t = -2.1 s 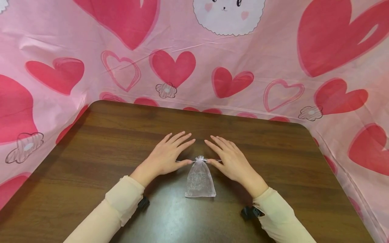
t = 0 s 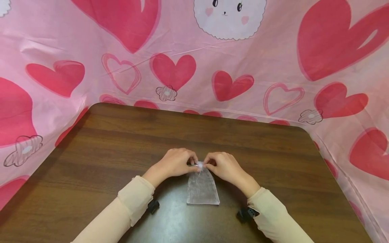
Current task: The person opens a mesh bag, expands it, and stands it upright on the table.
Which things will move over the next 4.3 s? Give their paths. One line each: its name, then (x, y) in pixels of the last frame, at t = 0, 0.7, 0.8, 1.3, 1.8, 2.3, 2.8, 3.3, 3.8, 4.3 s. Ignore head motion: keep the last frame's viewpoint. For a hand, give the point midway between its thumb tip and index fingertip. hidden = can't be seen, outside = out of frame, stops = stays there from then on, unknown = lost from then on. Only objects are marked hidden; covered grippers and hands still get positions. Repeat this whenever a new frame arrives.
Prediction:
right hand: (204, 167) (209, 169) (210, 170) (210, 169) (211, 168) (213, 168) (215, 167) (216, 167) (216, 169) (218, 170)

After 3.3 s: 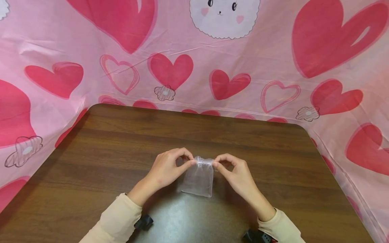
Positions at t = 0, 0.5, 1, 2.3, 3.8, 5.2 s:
left hand: (193, 163) (192, 166) (190, 166) (187, 167) stops

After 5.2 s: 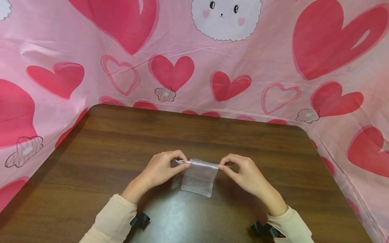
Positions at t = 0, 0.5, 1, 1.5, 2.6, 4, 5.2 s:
sheer white mesh drawstring bag: (200, 178) (199, 177) (199, 174) (199, 169) (204, 164) (204, 161) (203, 166)

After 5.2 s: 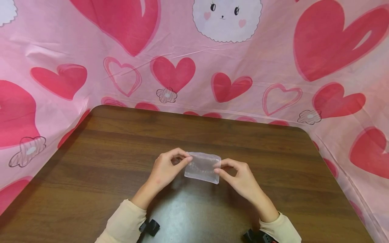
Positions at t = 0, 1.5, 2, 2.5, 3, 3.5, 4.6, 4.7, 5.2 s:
sheer white mesh drawstring bag: (204, 167) (207, 161) (210, 161) (208, 163) (204, 165) (206, 167) (205, 177) (206, 177) (201, 170)
left hand: (191, 160) (195, 166) (193, 164) (196, 163) (194, 163) (194, 164) (202, 170) (203, 172) (197, 164)
right hand: (215, 171) (219, 166) (219, 167) (216, 169) (222, 164) (222, 160) (217, 169) (216, 169) (220, 164)

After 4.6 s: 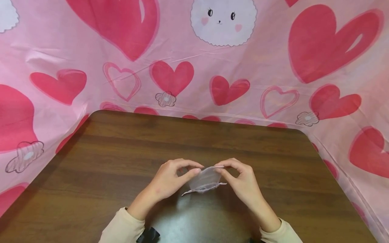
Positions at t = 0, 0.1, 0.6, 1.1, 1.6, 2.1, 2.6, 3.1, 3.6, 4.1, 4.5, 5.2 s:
sheer white mesh drawstring bag: (205, 179) (206, 179) (201, 172) (207, 158) (209, 158) (209, 171) (210, 170) (209, 173) (206, 171) stops
left hand: (202, 171) (203, 173) (197, 166) (203, 159) (211, 167) (208, 166) (207, 166) (208, 163) stops
right hand: (216, 170) (216, 171) (220, 165) (212, 164) (214, 162) (213, 162) (214, 161) (212, 163) (211, 163) (214, 163) (214, 164) (211, 163)

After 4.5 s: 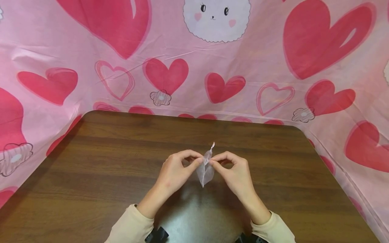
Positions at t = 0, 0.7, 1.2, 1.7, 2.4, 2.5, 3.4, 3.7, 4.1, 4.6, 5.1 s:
left hand: (203, 160) (203, 160) (204, 160) (202, 162) (199, 159) (200, 159) (207, 163) (201, 160) (198, 159) (200, 164) (206, 168)

